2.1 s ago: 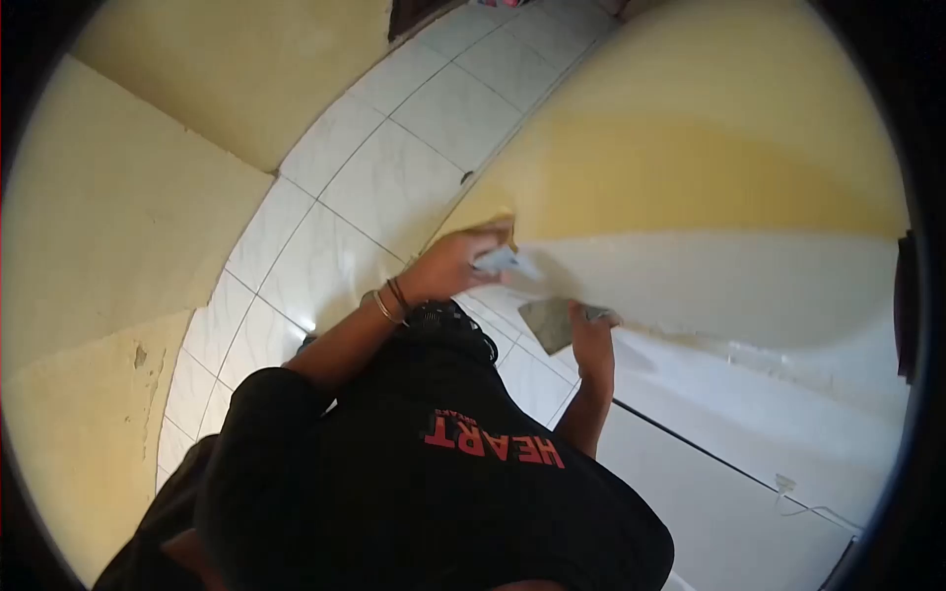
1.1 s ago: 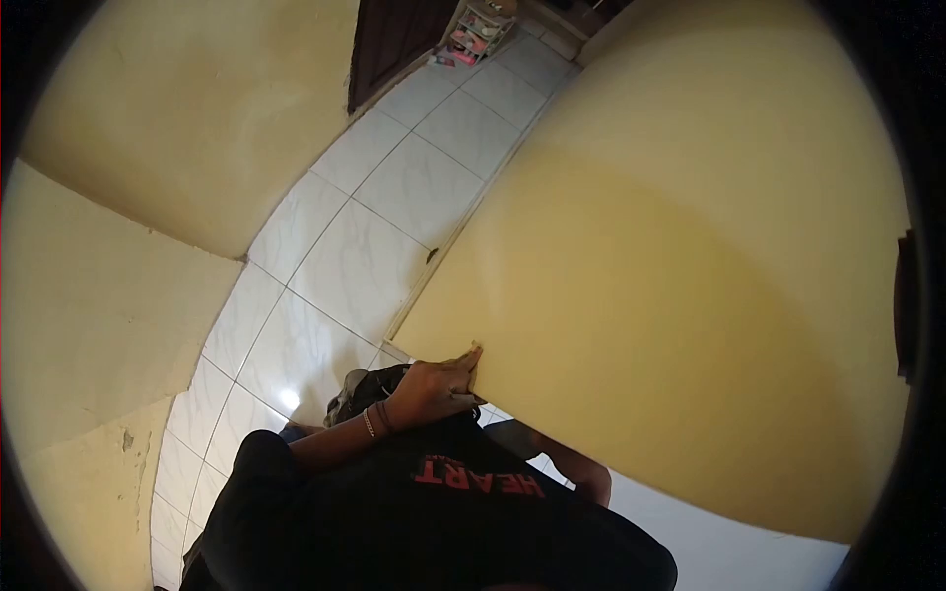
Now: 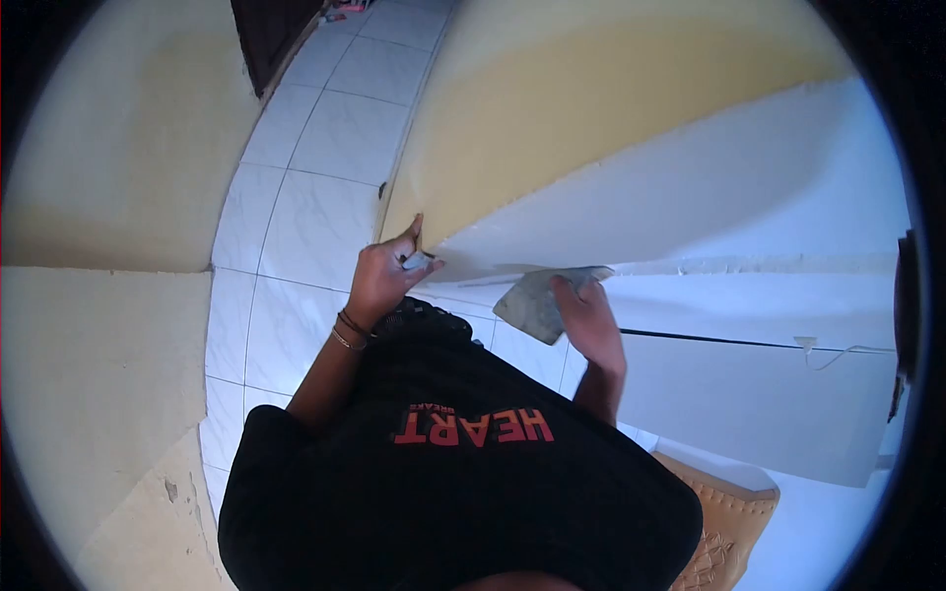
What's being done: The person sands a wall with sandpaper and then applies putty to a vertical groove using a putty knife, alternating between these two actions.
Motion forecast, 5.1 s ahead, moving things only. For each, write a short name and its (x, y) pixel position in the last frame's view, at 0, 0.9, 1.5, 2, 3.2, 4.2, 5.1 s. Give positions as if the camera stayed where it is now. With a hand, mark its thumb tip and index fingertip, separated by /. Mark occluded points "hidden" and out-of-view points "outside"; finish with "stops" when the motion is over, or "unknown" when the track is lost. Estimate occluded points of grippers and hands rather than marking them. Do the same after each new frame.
small sandpaper sheet with yellow-orange backing: (415, 251) (408, 248) (485, 210) (505, 194) (641, 115) (639, 228) outside
large sandpaper sheet with tan barcode backing: (544, 300) (739, 328) (695, 268) (721, 213) (808, 256) hidden (844, 283)
left hand: (437, 266)/(419, 219) (445, 263)/(422, 270) (508, 248)/(514, 220) (534, 220)/(542, 172) (616, 176)/(668, 95) (614, 196)/(719, 147) (555, 171)/(526, 56)
right hand: (548, 283)/(538, 289) (733, 360)/(762, 357) (640, 244)/(728, 232) (667, 215)/(755, 187) (788, 262)/(832, 237) unknown

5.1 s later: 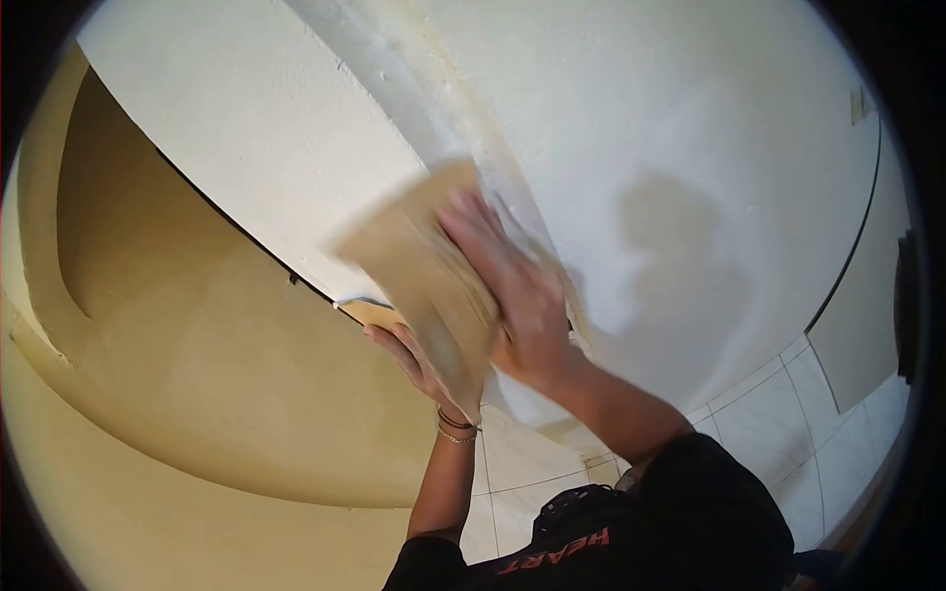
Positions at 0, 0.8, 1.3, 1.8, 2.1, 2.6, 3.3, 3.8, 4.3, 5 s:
small sandpaper sheet with yellow-orange backing: (372, 313) (436, 254) (452, 249) (455, 274) (396, 198) (460, 279) (498, 314) (455, 172) hidden (175, 140)
large sandpaper sheet with tan barcode backing: (436, 281) (695, 272) (692, 215) (701, 220) (699, 218) (713, 216) (709, 232) (677, 259) (669, 197) hidden
left hand: (449, 348)/(399, 324) (511, 278)/(445, 235) (478, 276)/(432, 254) (475, 301)/(436, 290) (467, 235)/(425, 213) (520, 306)/(504, 282) (533, 349)/(500, 316) (452, 163)/(387, 121) unknown
right hand: (467, 277)/(454, 211) (642, 293)/(638, 253) (687, 230)/(688, 186) (694, 244)/(651, 222) (716, 233)/(633, 231) (736, 236)/(655, 241) (723, 241)/(667, 273) (692, 275)/(655, 255) (694, 249)/(685, 181) unknown

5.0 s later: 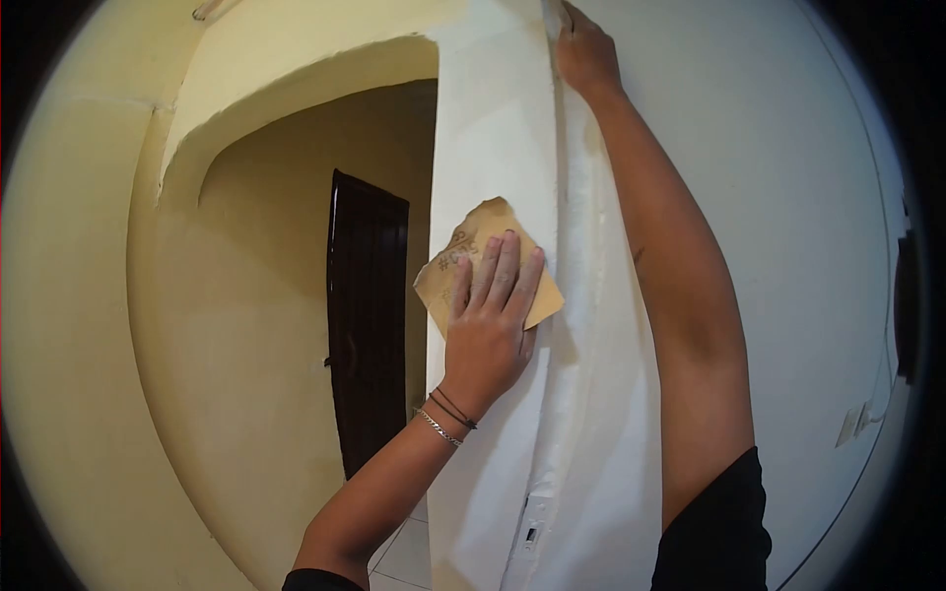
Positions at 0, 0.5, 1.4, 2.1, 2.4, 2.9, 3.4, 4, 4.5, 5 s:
small sandpaper sheet with yellow-orange backing: (485, 269) (465, 255) (477, 259) (472, 257) (471, 259) (474, 259) (421, 287) (440, 288) (390, 329) (384, 556)
large sandpaper sheet with tan barcode backing: (560, 22) (574, 74) (527, 66) (526, 78) (525, 103) (525, 117) (509, 203) (488, 420) (476, 398) (468, 556)
left hand: (514, 316)/(540, 250) (504, 289)/(494, 246) (505, 287)/(486, 248) (505, 285)/(479, 253) (502, 286)/(477, 258) (506, 289)/(476, 260) (453, 311)/(422, 288) (470, 302)/(453, 306) (430, 402)/(423, 382) (397, 584)/(402, 574)
right hand: (564, 20)/outside (542, 50)/(545, 28) (548, 94)/(557, 65) (540, 127)/(543, 95) (540, 145)/(557, 114) (542, 160)/(559, 126) (515, 242)/(549, 205) (507, 433)/(524, 396) (510, 405)/(526, 367) (478, 550)/(488, 525)

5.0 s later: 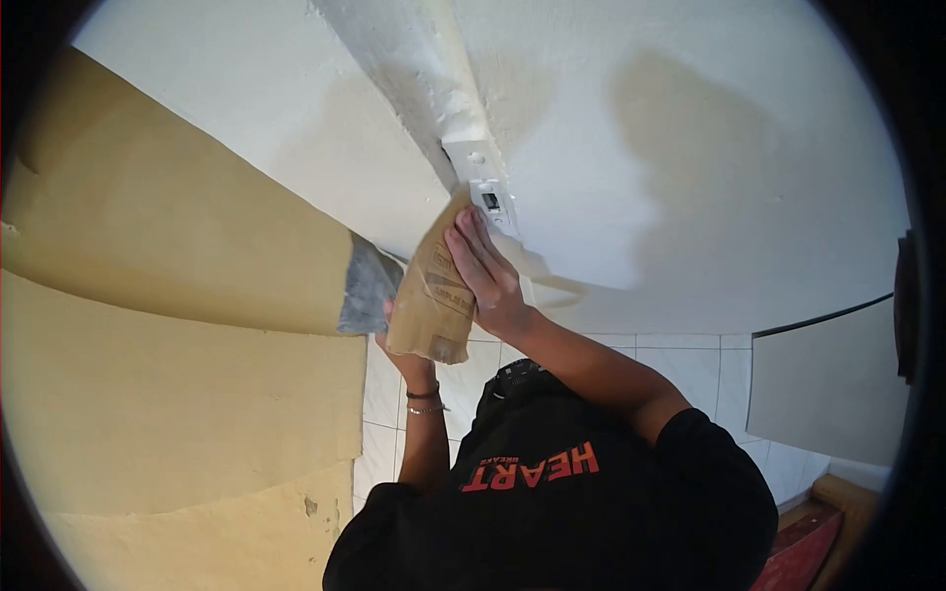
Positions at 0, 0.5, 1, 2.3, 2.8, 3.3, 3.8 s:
small sandpaper sheet with yellow-orange backing: (368, 288) (399, 312) (452, 299) (813, 524) hidden hidden hidden
large sandpaper sheet with tan barcode backing: (438, 284) (527, 315) (507, 233) (810, 487) hidden hidden hidden
left hand: (392, 320)/(398, 299) (395, 323)/(395, 311) (436, 308)/(436, 295) (776, 583)/(825, 472) unknown
right hand: (454, 265)/(450, 229) (519, 327)/(508, 310) (505, 287)/(478, 258) (845, 404)/(810, 392) unknown

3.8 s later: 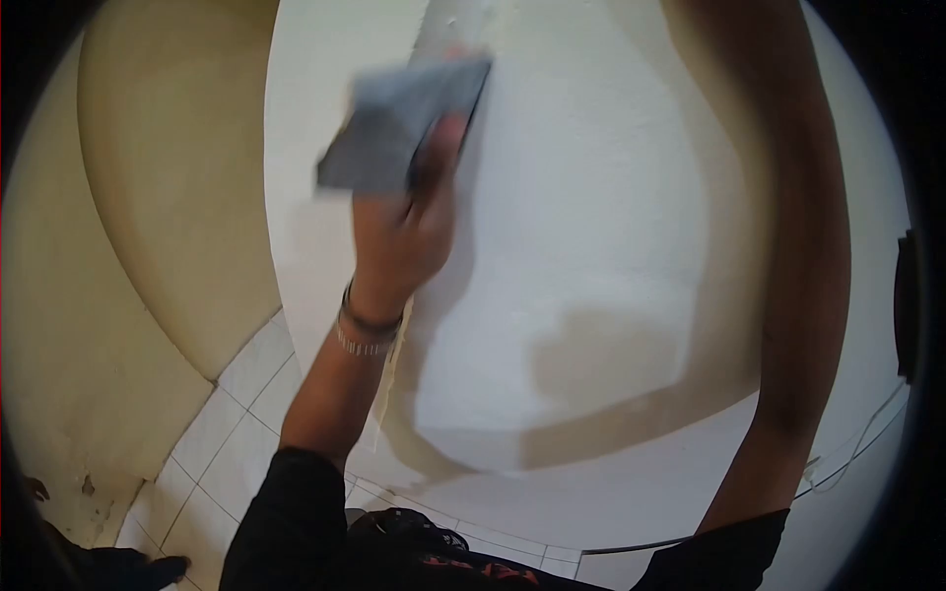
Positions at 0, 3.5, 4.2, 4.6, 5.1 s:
small sandpaper sheet with yellow-orange backing: (402, 127) hidden (336, 259) (363, 271) (361, 315)
left hand: (444, 144)/(447, 119) (348, 213)/(355, 189) (359, 283)/(349, 222) (371, 295)/(372, 238) (362, 322)/(369, 296)
right hand: outside (697, 59)/(715, 35) (383, 75)/(381, 45) outside unknown

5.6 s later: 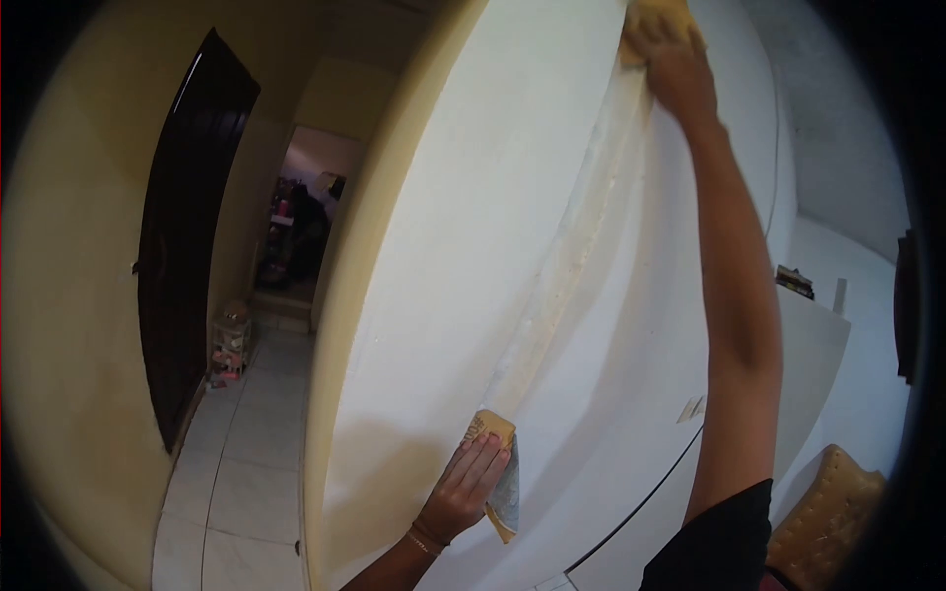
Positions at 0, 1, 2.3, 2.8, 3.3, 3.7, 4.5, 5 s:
small sandpaper sheet with yellow-orange backing: (492, 467) (458, 462) (289, 573) (345, 507) (350, 499) (340, 504) (342, 506) (351, 504)
large sandpaper sheet with tan barcode backing: (659, 30) hidden (413, 559) (434, 487) (439, 507) (434, 520) (449, 516) (441, 512)
left hand: (490, 474)/(504, 450) (466, 466)/(463, 435) (295, 572)/(280, 568) (361, 510)/(337, 503) (364, 496)/(348, 491) (354, 503)/(335, 491) (358, 504)/(334, 491) (364, 500)/(346, 492)
right hand: (655, 52)/(635, 36) (526, 285)/(522, 289) (431, 545)/(428, 549) (431, 493)/(435, 486) (418, 517)/(421, 499) (417, 524)/(416, 504) (426, 518)/(429, 495) (424, 517)/(428, 493)

